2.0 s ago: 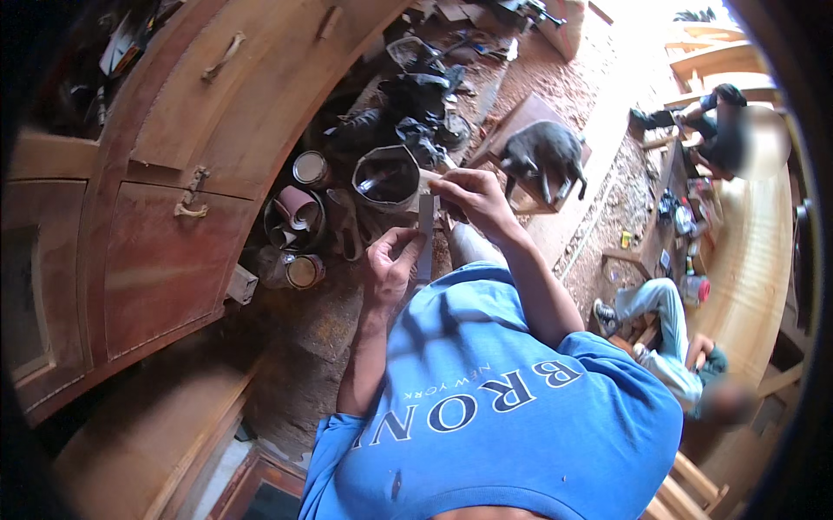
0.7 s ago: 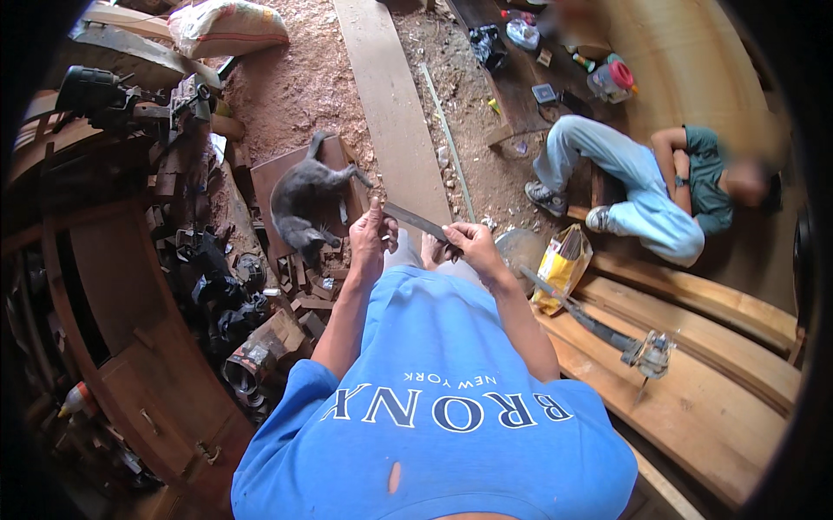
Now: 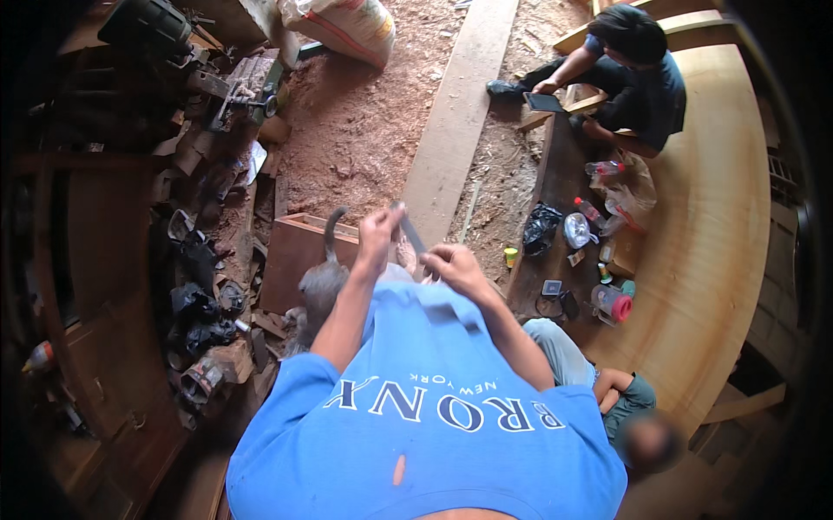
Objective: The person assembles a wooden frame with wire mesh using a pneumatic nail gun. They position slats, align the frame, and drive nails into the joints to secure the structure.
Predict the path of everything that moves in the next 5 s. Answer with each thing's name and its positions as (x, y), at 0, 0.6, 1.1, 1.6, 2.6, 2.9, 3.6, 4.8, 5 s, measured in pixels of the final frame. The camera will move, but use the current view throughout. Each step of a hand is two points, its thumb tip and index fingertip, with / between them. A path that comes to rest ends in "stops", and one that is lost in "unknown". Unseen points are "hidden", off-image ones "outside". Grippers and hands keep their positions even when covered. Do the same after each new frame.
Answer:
long silver nail strip: (411, 234) (447, 25) outside outside hidden hidden hidden hidden hidden
left hand: (400, 210)/(402, 218) (439, 30)/(445, 39) outside outside unknown
right hand: (423, 259)/(422, 267) (461, 34)/(457, 44) outside outside unknown

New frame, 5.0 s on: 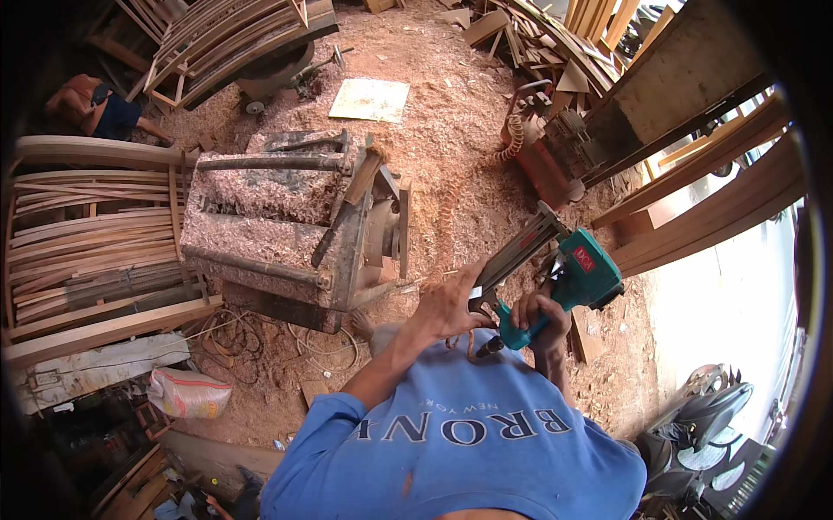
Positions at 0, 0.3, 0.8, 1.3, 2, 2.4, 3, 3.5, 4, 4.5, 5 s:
long silver nail strip: (475, 292) hidden hidden hidden hidden hidden hidden hidden (382, 25) outside hidden
short silver nail strip: hidden hidden (512, 125) (469, 70) hidden hidden hidden (320, 19) (320, 9) stops
teal pneumatic nail gun: (554, 276) (579, 262) (561, 144) (496, 62) outside outside outside (506, 10) outside outside outside
orange coiled air hose: (448, 221) (451, 208) (466, 140) (486, 141) (445, 49) (443, 2) (446, 42) (435, 36) (426, 9) outside outside
left hand: (493, 327)/(483, 256) (514, 298)/(496, 241) (459, 234)/(435, 210) (464, 88)/(468, 84) (393, 11)/(394, 13) outside (385, 59)/(383, 63) (316, 22)/(313, 26) (377, 19)/(374, 24) outside outside
right hand: (546, 298)/(541, 306) (573, 273)/(568, 281) (563, 154)/(564, 167) (505, 64)/(508, 69) (396, 3)/(407, 3) outside outside (504, 10)/(504, 14) outside outside outside

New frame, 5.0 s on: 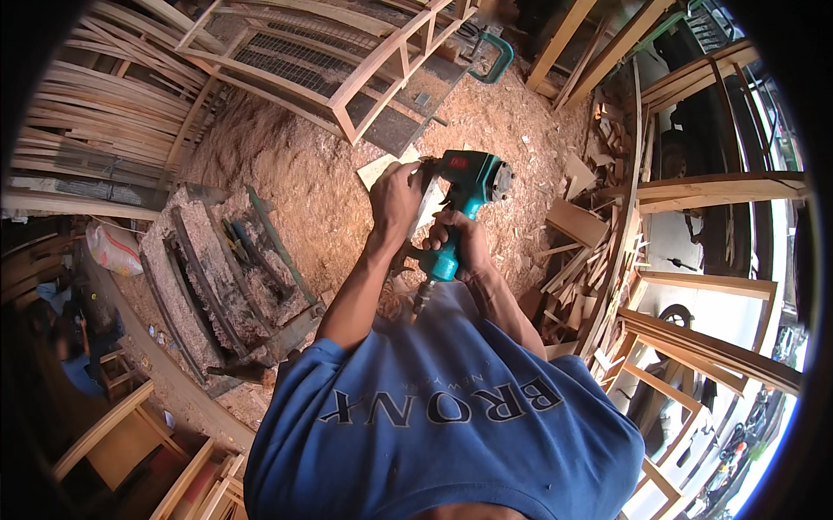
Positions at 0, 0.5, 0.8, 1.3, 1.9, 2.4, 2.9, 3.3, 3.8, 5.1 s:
long silver nail strip: hidden hidden hidden (399, 173) (418, 189) hidden hidden hidden hidden hidden
teal pneumatic nail gun: (459, 201) (456, 207) (455, 207) (452, 212) (447, 211) (451, 210) (455, 219) (455, 219) (468, 198) (467, 242)
wooden frame with wire mesh: (325, 55) (325, 55) (325, 55) (325, 55) (325, 55) (325, 55) (325, 55) (325, 55) (325, 55) (316, 40)
left hand: (417, 172)/(417, 163) (416, 181)/(416, 172) (418, 182)/(414, 175) (405, 176)/(406, 172) (418, 182)/(411, 183) (422, 188)/(414, 189) (427, 217)/(423, 202) (371, 237)/(362, 213) (374, 198)/(400, 197) (308, 35)/(318, 19)
right hand: (440, 215)/(440, 220) (438, 221)/(437, 226) (440, 220)/(438, 226) (442, 221)/(440, 229) (434, 223)/(430, 228) (431, 226)/(430, 231) (443, 228)/(441, 236) (447, 226)/(441, 229) (459, 210)/(458, 219) (457, 249)/(474, 254)

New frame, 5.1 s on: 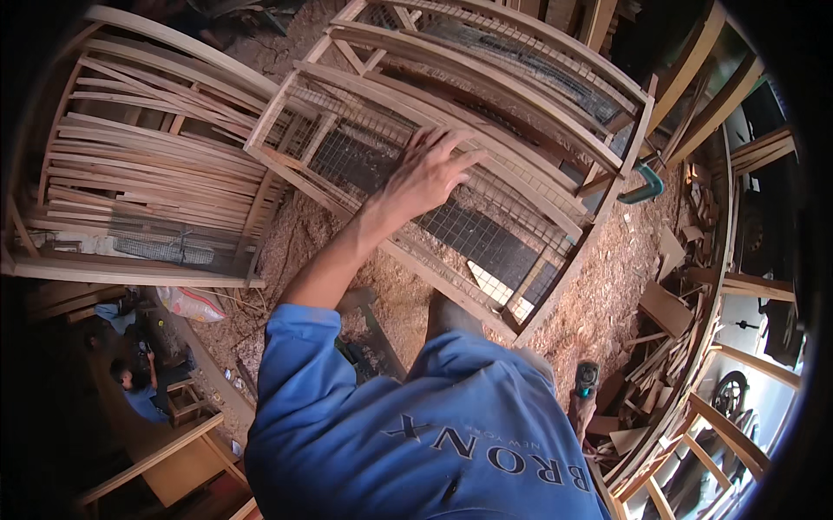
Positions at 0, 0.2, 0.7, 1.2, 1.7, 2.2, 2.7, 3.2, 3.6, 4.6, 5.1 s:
teal pneumatic nail gun: (586, 381) (570, 392) (519, 380) (528, 375) (539, 369) (519, 370) (513, 363) (515, 365) (516, 361) (554, 363) (547, 355)
wooden frame with wire mesh: (456, 156) (437, 127) (501, 106) (523, 115) (530, 124) (493, 107) (491, 105) (494, 120) (493, 121) (500, 109) (501, 109)
left hand: (463, 176)/(478, 155) (467, 164)/(484, 159) (468, 149)/(489, 154) (462, 142)/(487, 146) (460, 142)/(489, 146) (464, 152)/(502, 162) (467, 152)/(504, 161) (468, 148)/(506, 159) (468, 147)/(505, 158) (471, 151)/(506, 156) (491, 175)/(504, 158)
right hand: (578, 391)/(589, 389) (556, 397)/(566, 401) (502, 389)/(514, 394) (510, 384)/(523, 387) (522, 379)/(534, 383) (501, 375)/(514, 381) (492, 367)/(506, 374) (496, 370)/(509, 376) (497, 365)/(511, 372) (534, 365)/(546, 375) (526, 359)/(541, 367)

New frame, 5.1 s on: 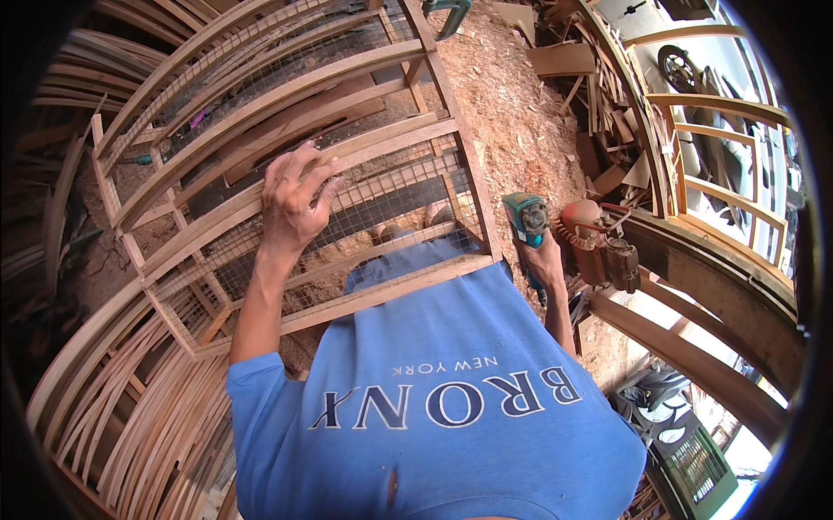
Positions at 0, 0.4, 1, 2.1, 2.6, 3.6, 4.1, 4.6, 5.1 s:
teal pneumatic nail gun: (526, 220) (526, 219) (522, 220) (560, 167) (559, 181) (544, 203) (540, 206) (539, 202) (537, 199)
wooden frame with wire mesh: (286, 159) (291, 161) (289, 159) (282, 164) (283, 157) (318, 139) (304, 126) stops
left hand: (342, 185)/(334, 161) (370, 208)/(337, 162) (365, 209)/(338, 161) (371, 211)/(353, 160) (352, 174)/(362, 152) (352, 155)/(380, 131) (358, 158)/(380, 136) stops
right hand: (516, 241)/(531, 229) (517, 240)/(530, 231) (513, 239)/(528, 227) (553, 201)/(561, 183) (549, 213)/(555, 192) (537, 233)/(545, 227) (536, 232)/(543, 232) (531, 230)/(539, 226) (530, 229)/(538, 225)

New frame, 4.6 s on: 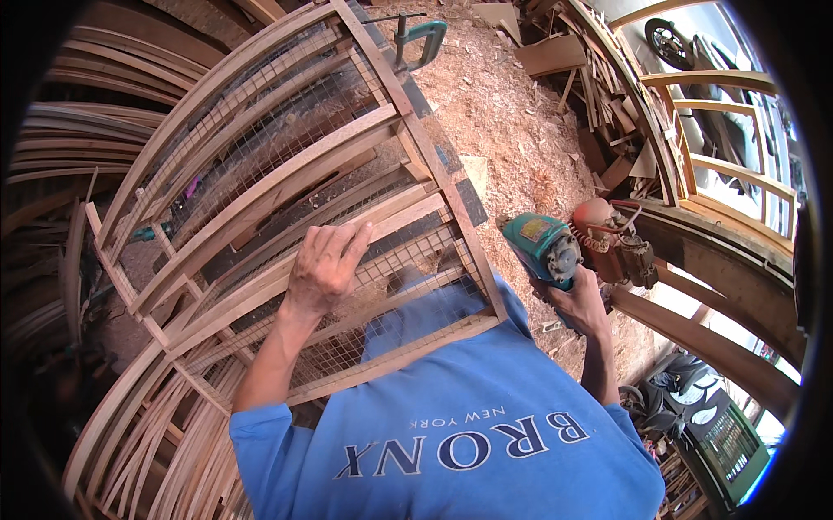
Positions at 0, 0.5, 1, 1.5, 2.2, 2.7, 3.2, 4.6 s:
teal pneumatic nail gun: (543, 250) (540, 246) (541, 251) (537, 252) (535, 253) (537, 249) (541, 245) (530, 188)
wooden frame with wire mesh: (293, 221) (292, 220) (296, 221) (291, 222) (289, 223) (288, 223) (289, 222) (280, 234)
right hand: (535, 282)/(544, 272) (535, 280)/(543, 271) (535, 284)/(543, 275) (531, 287)/(540, 274) (531, 286)/(541, 279) (531, 281)/(542, 273) (535, 275)/(545, 267) (540, 244)/(544, 210)

